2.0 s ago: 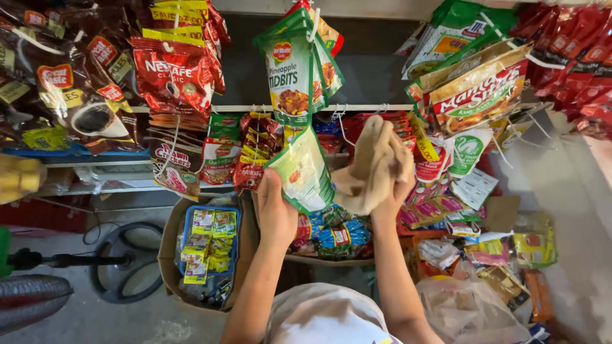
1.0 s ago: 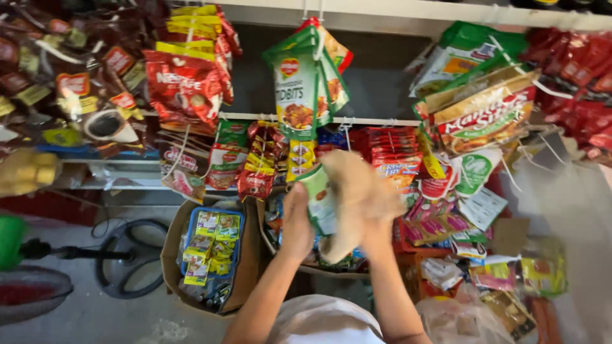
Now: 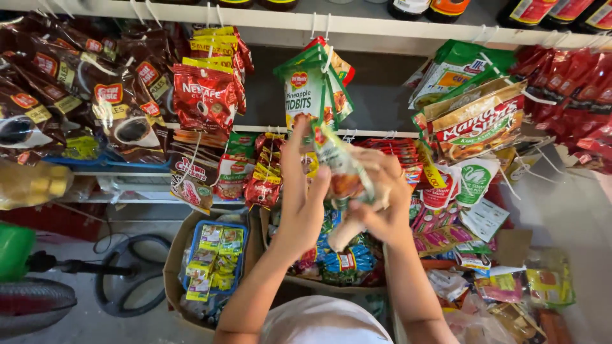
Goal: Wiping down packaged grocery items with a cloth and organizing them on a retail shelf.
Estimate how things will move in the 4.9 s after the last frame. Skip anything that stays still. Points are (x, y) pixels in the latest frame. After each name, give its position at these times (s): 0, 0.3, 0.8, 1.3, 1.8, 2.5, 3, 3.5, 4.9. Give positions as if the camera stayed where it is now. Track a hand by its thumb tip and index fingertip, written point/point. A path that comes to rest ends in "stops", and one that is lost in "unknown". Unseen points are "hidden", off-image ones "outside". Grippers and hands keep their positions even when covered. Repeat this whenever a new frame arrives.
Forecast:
beige cloth: (363, 199) (352, 198) (357, 193) (357, 197) (354, 204) (375, 202) (345, 188) (350, 195) (358, 184)
green pineapple tidbits pouch: (341, 167) (350, 117) (350, 111) (351, 110) (342, 117) (313, 116) (304, 114) (305, 116) (297, 121)
left hand: (323, 167)/(304, 125) (319, 77)/(318, 78) (326, 51)/(319, 71) (328, 48)/(321, 72) (328, 63)/(317, 84) (339, 107)/(306, 78) (334, 110)/(280, 73) (333, 109)/(276, 81) (323, 111)/(278, 83)
right hand: (347, 207)/(352, 171) (383, 151)/(385, 123) (387, 136)/(370, 110) (387, 136)/(369, 115) (379, 143)/(359, 127) (365, 158)/(363, 158) (334, 159)/(332, 150) (322, 172)/(333, 147) (352, 148)/(353, 142)

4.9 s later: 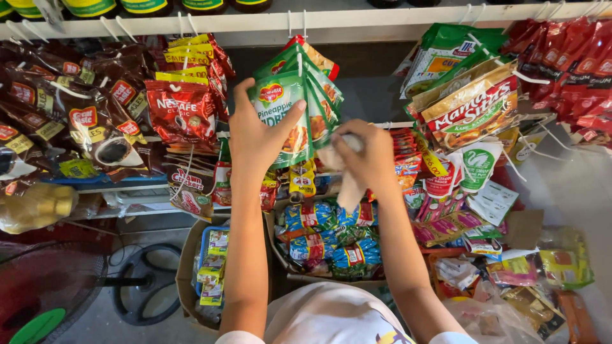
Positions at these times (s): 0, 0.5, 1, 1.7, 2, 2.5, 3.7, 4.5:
beige cloth: (346, 174) (342, 167) (334, 160) (343, 163) (343, 164) (371, 219) (361, 175) (398, 107)
green pineapple tidbits pouch: (281, 117) (294, 108) (290, 103) stops
white wire hook: (344, 136) (344, 136) (344, 136) (344, 136) (344, 136) (344, 136) (353, 123) (395, 28)
wire hook with bunch of green and red pouches: (306, 78) (306, 78) (294, 63) (282, 51) (296, 63) (306, 69) stops
left hand: (301, 105)/(255, 81) (316, 119)/(264, 98) (298, 113)/(265, 94) (317, 125)/(260, 93) (316, 128)/(263, 98) (332, 197)/(318, 180) (350, 162)/(349, 150) (381, 89)/(381, 60)
right hand: (337, 139)/(338, 133) (331, 129)/(334, 111) (328, 115)/(338, 86) (327, 99)/(322, 82) (343, 112)/(343, 95) (399, 181)/(392, 177) (368, 150)/(370, 140) (425, 46)/(422, 47)

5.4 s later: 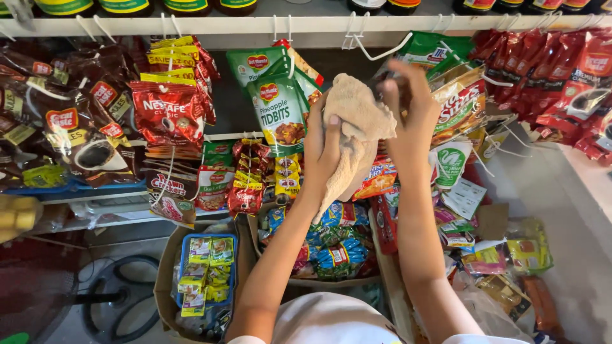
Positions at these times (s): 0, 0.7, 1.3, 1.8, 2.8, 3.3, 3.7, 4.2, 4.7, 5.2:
beige cloth: (354, 129) (298, 117) (357, 201) (351, 223) (307, 219) (311, 215) (334, 198) (353, 187) (370, 194) (372, 190)
yellow soluble coffee packet: (287, 187) (287, 187) (287, 187) (287, 187) (287, 187) (282, 180) (299, 204) (319, 203) (353, 221) (353, 213)
left hand: (333, 116)/(332, 92) (277, 113)/(260, 77) (339, 189)/(345, 186) (333, 219)/(340, 213) (287, 190)/(284, 184) (283, 189)/(275, 182) (286, 195)/(295, 189) (299, 192)/(312, 193) (344, 189)/(349, 193) (345, 190)/(347, 194)
right hand: (386, 81)/(390, 66) (290, 102)/(296, 69) (356, 201)/(362, 172) (349, 223)/(353, 202) (292, 195)/(296, 172) (300, 196)/(300, 191) (339, 185)/(342, 169) (358, 184)/(356, 172) (365, 191)/(372, 175) (365, 193)/(374, 176)

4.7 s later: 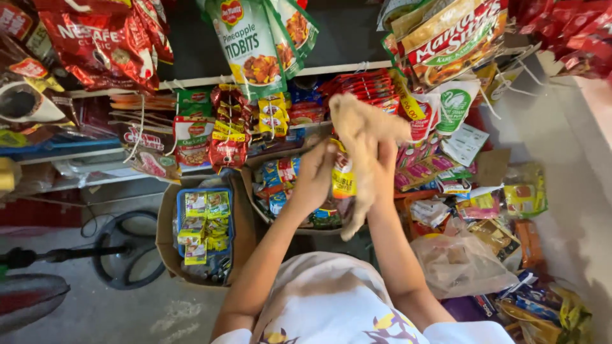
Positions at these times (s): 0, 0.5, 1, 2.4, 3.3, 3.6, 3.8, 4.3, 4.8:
beige cloth: (363, 143) (365, 139) (367, 168) (372, 159) (364, 165) (380, 159) (366, 168) (382, 114) (384, 119)
yellow soluble coffee packet: (341, 174) (349, 165) (348, 121) (356, 137) (344, 112) (359, 113) (345, 105) (361, 104) (356, 97)
left hand: (332, 138)/(338, 143) (333, 139)/(336, 144) (313, 102)/(332, 109) (347, 121)/(346, 117) (318, 90)/(337, 91) (337, 96)/(350, 97) (319, 85)/(336, 90) (361, 120)/(356, 115) (350, 99)/(331, 79)
right hand: (357, 140)/(366, 121) (357, 142)/(368, 123) (359, 169)/(383, 146) (363, 146)/(370, 134) (354, 156)/(376, 134) (373, 144)/(394, 124) (367, 156)/(386, 132) (372, 111)/(399, 86) (359, 143)/(376, 107)

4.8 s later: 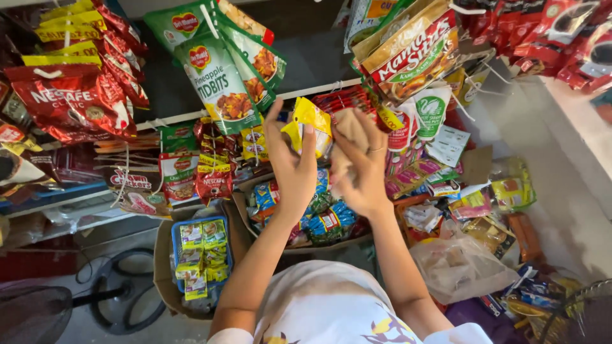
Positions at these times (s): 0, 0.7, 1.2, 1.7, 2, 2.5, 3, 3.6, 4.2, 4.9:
beige cloth: (347, 141) (360, 143) (359, 131) (361, 132) (381, 121) (332, 117) (328, 112) (312, 205) (275, 210) (283, 200)
yellow soluble coffee packet: (310, 128) (368, 35) (365, 19) (343, 36) (325, 24) outside outside (279, 14) stops
left hand: (310, 128)/(292, 111) (366, 80)/(337, 1) (373, 64)/outside (338, 65)/(312, 14) (322, 65)/(295, 11) (301, 23)/outside (299, 20)/outside (261, 183)/(259, 180) (255, 185)/(248, 173) (263, 181)/(249, 168)
right hand: (328, 165)/(338, 131) (396, 60)/(383, 54) (394, 39)/(374, 44) (379, 78)/(375, 55) (388, 98)/(396, 54) (324, 59)/outside (309, 44)/outside (288, 183)/(296, 178) (254, 180)/(251, 164) (264, 180)/(262, 162)

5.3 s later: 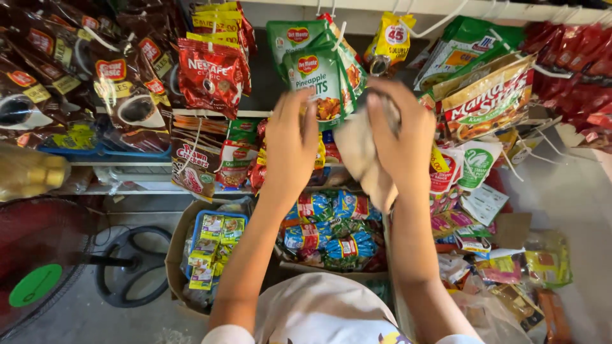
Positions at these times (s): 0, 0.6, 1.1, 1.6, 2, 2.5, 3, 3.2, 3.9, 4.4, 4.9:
beige cloth: (365, 153) (323, 74) (316, 65) (304, 58) (322, 55) (285, 52) (295, 85) (356, 141) (339, 190) (326, 171) (332, 174)
green pineapple tidbits pouch: (316, 84) hidden hidden hidden hidden hidden hidden (266, 65) (262, 77) stops
wire hook with bunch of green and red pouches: (325, 50) (300, 30) (291, 28) (286, 23) (294, 26) (265, 21) (272, 34) (289, 51) stops
yellow soluble coffee packet: (311, 152) (311, 152) (311, 152) (311, 152) (311, 152) (311, 152) (311, 152) (311, 152) (311, 152) (314, 138) (321, 140)
left hand: (313, 108)/(312, 96) (315, 40)/(323, 23) (311, 40)/(308, 17) (306, 36)/(297, 11) (318, 44)/(314, 11) (286, 27)/(273, 5) (274, 57)/(272, 31) (277, 83)/(272, 58) (303, 157)/(301, 154) (317, 144)/(324, 145) (322, 143)/(329, 147)
right hand: (370, 101)/(370, 94) (318, 19)/(327, 27) (309, 13)/(318, 23) (293, 9)/(305, 22) (314, 2)/(316, 9) outside/(276, 0) (290, 48)/(289, 29) (351, 106)/(345, 97) (313, 171)/(309, 158) (327, 153)/(324, 147) (334, 155)/(330, 147)

